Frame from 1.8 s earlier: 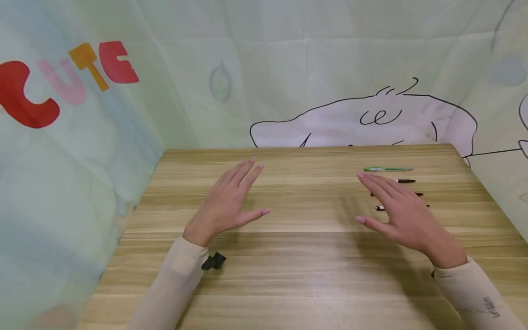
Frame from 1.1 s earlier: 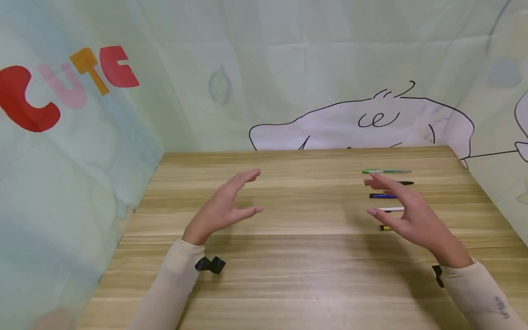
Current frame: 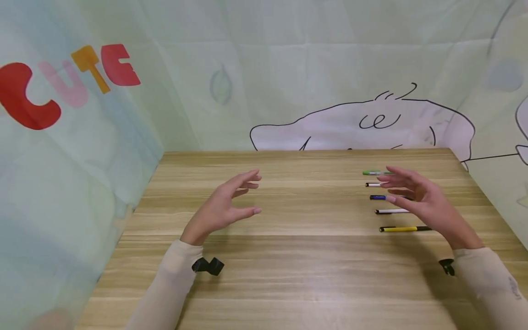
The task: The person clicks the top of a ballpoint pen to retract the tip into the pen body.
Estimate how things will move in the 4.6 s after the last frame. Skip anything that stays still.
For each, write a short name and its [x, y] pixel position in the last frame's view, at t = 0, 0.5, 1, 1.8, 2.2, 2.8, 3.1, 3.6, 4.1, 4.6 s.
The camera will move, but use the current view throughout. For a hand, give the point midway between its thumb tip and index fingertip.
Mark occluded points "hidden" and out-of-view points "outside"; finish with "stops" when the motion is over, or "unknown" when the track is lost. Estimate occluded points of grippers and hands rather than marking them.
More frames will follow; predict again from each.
right hand: [376, 183] [379, 177] [380, 176] [378, 175] [376, 173] [375, 172] stops

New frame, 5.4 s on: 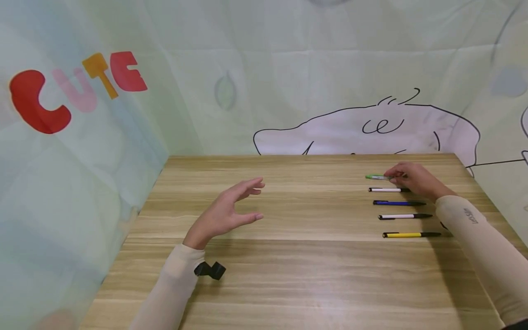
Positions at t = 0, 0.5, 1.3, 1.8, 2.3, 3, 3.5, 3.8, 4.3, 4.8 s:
green and clear pen: [389, 178] [389, 174] [389, 169] [391, 167] [391, 164] [380, 171] [372, 172] [367, 174] [362, 174] [352, 178]
right hand: [376, 179] [378, 176] [378, 171] [378, 169] [377, 167] [366, 170] [358, 172] [354, 174] [348, 174] [339, 177]

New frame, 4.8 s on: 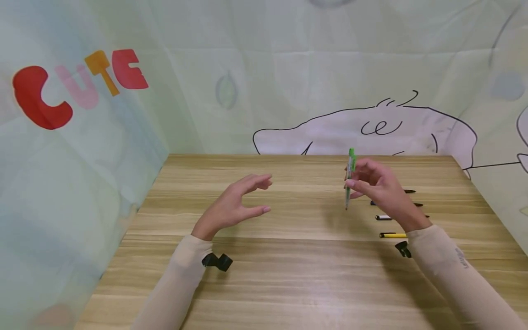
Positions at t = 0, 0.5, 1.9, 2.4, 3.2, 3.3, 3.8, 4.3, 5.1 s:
green and clear pen: [350, 178] [338, 181] [322, 187] [317, 187] stops
left hand: [262, 193] [268, 190] [290, 179] [299, 182] [300, 183] [301, 183] [304, 183] stops
right hand: [336, 177] [326, 182] [309, 188] [305, 189] [300, 190] [299, 190] [299, 190] [300, 188] [301, 186]

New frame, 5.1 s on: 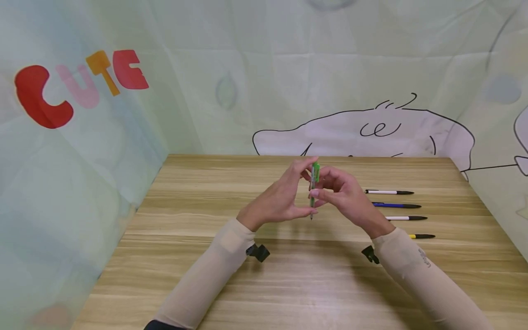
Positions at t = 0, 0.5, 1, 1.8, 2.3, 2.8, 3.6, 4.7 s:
green and clear pen: [314, 188] [312, 188] [314, 190] [324, 189] [338, 188] [350, 183] [371, 176] [382, 178]
left hand: [307, 185] [305, 185] [300, 182] [276, 187] [256, 190] [244, 193] [237, 198] [229, 203]
right hand: [300, 187] [299, 189] [301, 191] [310, 190] [325, 188] [337, 182] [357, 175] [370, 179]

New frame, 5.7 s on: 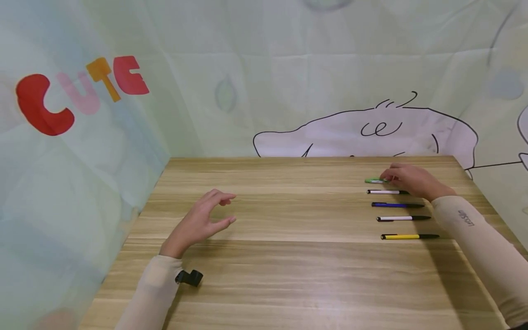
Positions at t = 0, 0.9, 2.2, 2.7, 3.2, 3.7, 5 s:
white pen with black grip: [391, 192] [391, 192] [390, 190] [388, 187] [388, 182] [379, 184] [353, 188]
left hand: [227, 208] [230, 209] [232, 208] [234, 206] [239, 201] [245, 197] [265, 189]
right hand: [374, 181] [377, 185] [377, 190] [374, 188] [373, 184] [362, 184] [338, 186]

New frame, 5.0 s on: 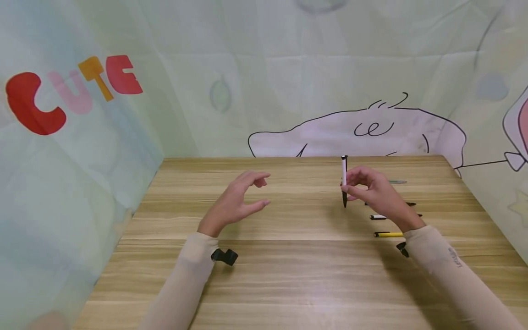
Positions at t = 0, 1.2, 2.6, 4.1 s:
white pen with black grip: [344, 182] [325, 186] [313, 187] [310, 186]
left hand: [260, 189] [288, 184] [305, 180] [303, 181]
right hand: [332, 185] [313, 189] [301, 190] [298, 187]

